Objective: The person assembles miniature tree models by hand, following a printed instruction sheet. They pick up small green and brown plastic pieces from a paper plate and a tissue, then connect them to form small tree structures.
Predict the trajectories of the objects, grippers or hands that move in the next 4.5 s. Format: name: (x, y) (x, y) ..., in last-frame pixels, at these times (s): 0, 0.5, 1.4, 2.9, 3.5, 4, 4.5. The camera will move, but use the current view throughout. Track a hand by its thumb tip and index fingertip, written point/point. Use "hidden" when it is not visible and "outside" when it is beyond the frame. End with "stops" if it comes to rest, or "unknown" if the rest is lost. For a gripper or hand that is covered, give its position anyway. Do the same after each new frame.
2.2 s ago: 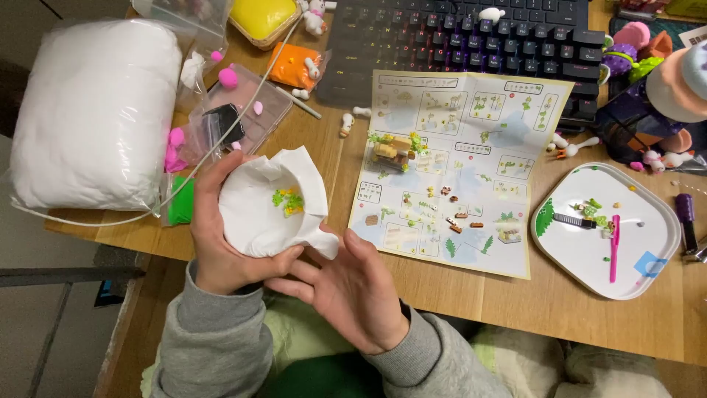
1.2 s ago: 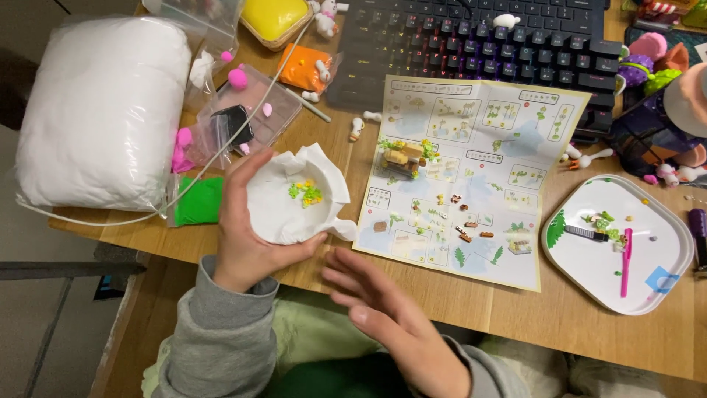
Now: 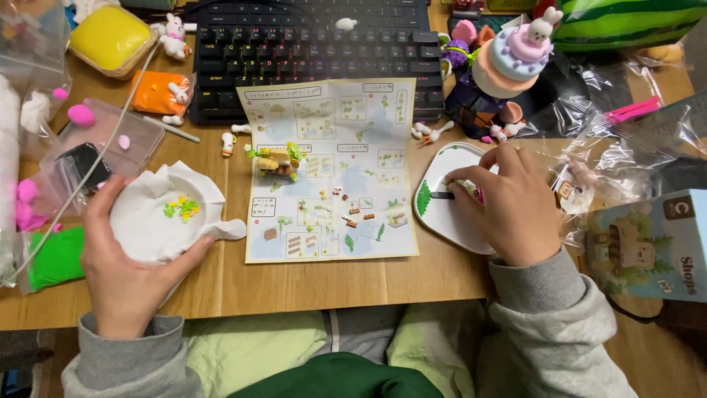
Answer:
white tissue-lined bowl: (166, 214) (171, 214) (180, 213) stops
left hand: (205, 236)/(123, 179) (210, 238)/(127, 180) (214, 238)/(139, 178) (214, 240)/(141, 179) (212, 238)/(142, 179) stops
right hand: (455, 188)/(454, 177) (461, 188)/(463, 181) (485, 216)/(480, 204) (492, 226)/(490, 216) (457, 184)/(462, 174) (406, 199)/(411, 188) (319, 208)/(327, 201)

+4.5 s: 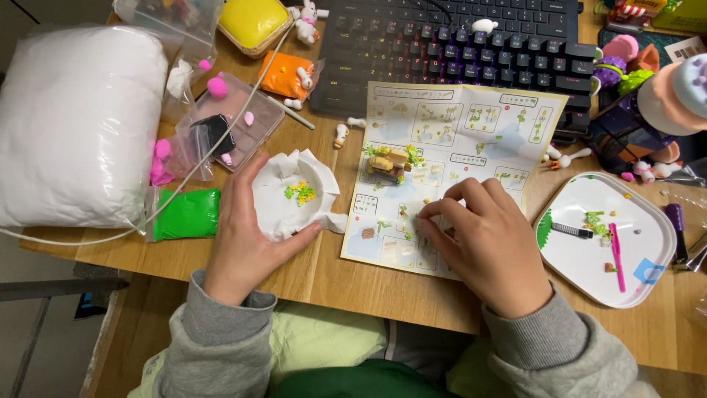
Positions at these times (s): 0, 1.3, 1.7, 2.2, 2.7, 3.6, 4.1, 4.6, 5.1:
white tissue-lined bowl: (293, 196) (282, 183) (285, 180) (280, 182) (269, 181) (264, 188) (272, 186) (277, 186) (278, 186)
small bunch of lime green bricks: (292, 191) (286, 180) (289, 177) (285, 178) (271, 175) (271, 181) (279, 180) stops
left hand: (317, 227)/(268, 157) (309, 212)/(254, 144) (310, 211)/(257, 144) (308, 210)/(252, 147) (302, 205)/(234, 151) (301, 216)/(231, 155) (302, 216)/(238, 151) (308, 215)/(250, 148) (307, 218)/(242, 152)
right hand: (422, 219)/(433, 214) (516, 233)/(516, 226) (618, 248)/(615, 240) (599, 243)/(609, 226) (599, 242)/(606, 230) (599, 247)/(613, 237) (605, 236)/(614, 235) (585, 227)/(598, 219) (586, 225)/(602, 219)

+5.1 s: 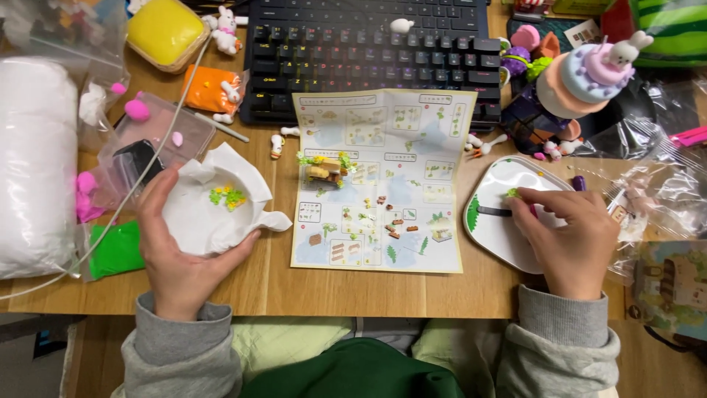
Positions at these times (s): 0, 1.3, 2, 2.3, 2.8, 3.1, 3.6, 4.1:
white tissue-lined bowl: (217, 202) (218, 203) (221, 209) (213, 213) (190, 217) (197, 212) (205, 209) (206, 207)
white square plate: (511, 210) (511, 210) (511, 210) (511, 210) (511, 210) (537, 217) (532, 225) (533, 228)
small bunch of green leaf bricks: (511, 195) (396, 191) (405, 199) stops
small bunch of lime green bricks: (218, 195) (216, 196) (220, 202) (219, 207) (202, 210) (207, 206) (214, 204) (215, 204)
left hand: (253, 228)/(171, 174) (256, 230)/(176, 177) (260, 236)/(178, 181) (249, 240)/(170, 181) (229, 242)/(151, 185) (232, 237)/(163, 180) (238, 234)/(177, 177) (237, 232)/(176, 176)
right hand: (511, 199)/(523, 191) (404, 198)/(406, 186) (434, 196)/(435, 184) (572, 224)/(565, 214) (526, 243)/(533, 240) (568, 242)/(569, 243) (508, 284)/(510, 280) (536, 286)/(538, 275)

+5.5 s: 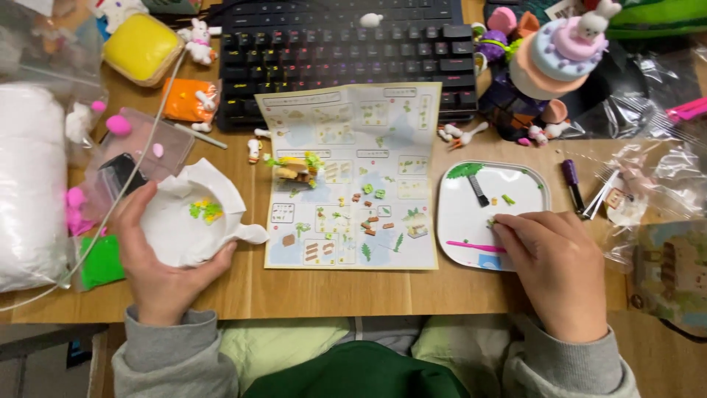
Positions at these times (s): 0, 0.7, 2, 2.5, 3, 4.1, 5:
white tissue-lined bowl: (191, 216) (194, 217) (195, 214) (204, 221) (252, 263) (275, 271) (210, 246)
small bunch of lime green bricks: (197, 210) (197, 210) (196, 208) (206, 214) (259, 259) (278, 269) (352, 208)
left hand: (227, 239)/(151, 187) (231, 241)/(155, 188) (232, 238)/(152, 183) (241, 253)/(158, 189) (282, 294)/(215, 230) (304, 300)/(254, 238) (251, 276)/(163, 212)
right hand: (500, 231)/(502, 220) (366, 207)/(362, 196) (384, 202)/(376, 188) (387, 202)/(369, 189) (276, 273)/(275, 261) (285, 278)/(294, 269) (356, 213)/(359, 222)

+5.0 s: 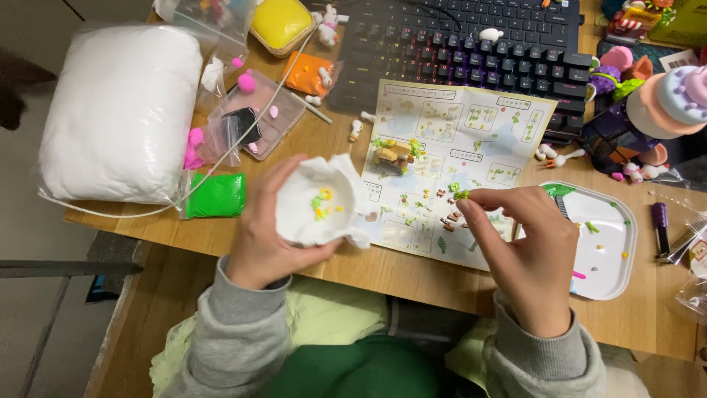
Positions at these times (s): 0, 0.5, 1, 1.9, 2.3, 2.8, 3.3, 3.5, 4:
white tissue-lined bowl: (318, 202) (283, 173) (287, 168) (293, 166) (294, 167) (313, 173) stops
small bunch of lime green bricks: (461, 196) (478, 212) (472, 214) (476, 215) (467, 206) stops
thin light green brick: (592, 227) (592, 227) (592, 227) (592, 227) (590, 228) (588, 229) (495, 215) (483, 221) (483, 221)
left hand: (340, 240)/(293, 162) (311, 200)/(250, 139) (315, 196)/(257, 137) (319, 196)/(266, 135) (317, 194)/(265, 134) (329, 203)/(293, 137) (329, 197)/(289, 137) stops
right hand: (465, 200)/(465, 210) (485, 219)/(484, 216) (481, 220)/(481, 217) (480, 223)/(483, 216) (568, 218)/(570, 211) (594, 239)/(597, 228) (503, 224)/(511, 216) (538, 211)/(529, 202) (525, 267)/(531, 256)

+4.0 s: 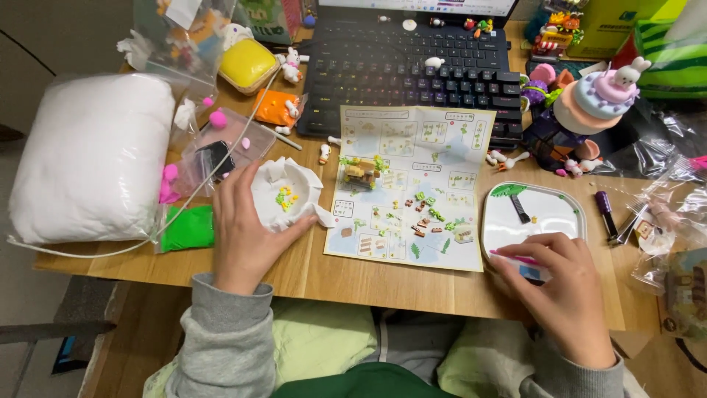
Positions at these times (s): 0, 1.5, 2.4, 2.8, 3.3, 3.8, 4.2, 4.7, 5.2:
white tissue-lined bowl: (285, 195) (294, 173) stops
left hand: (311, 219)/(259, 163) (348, 174)/(366, 130) (356, 180)/(369, 142) (352, 166)/(361, 149) (355, 170)/(362, 168) (352, 213)/(346, 206) (361, 242)/(362, 214) (361, 245)/(353, 195) (364, 245)/(345, 195)
right hand: (496, 263)/(499, 252) (438, 154)/(446, 153) (446, 191)/(451, 186) (444, 191)/(449, 186) (449, 197)/(453, 190) (442, 205)/(444, 193) (441, 201)/(441, 192) (389, 236)/(367, 207) (396, 245)/(381, 231)

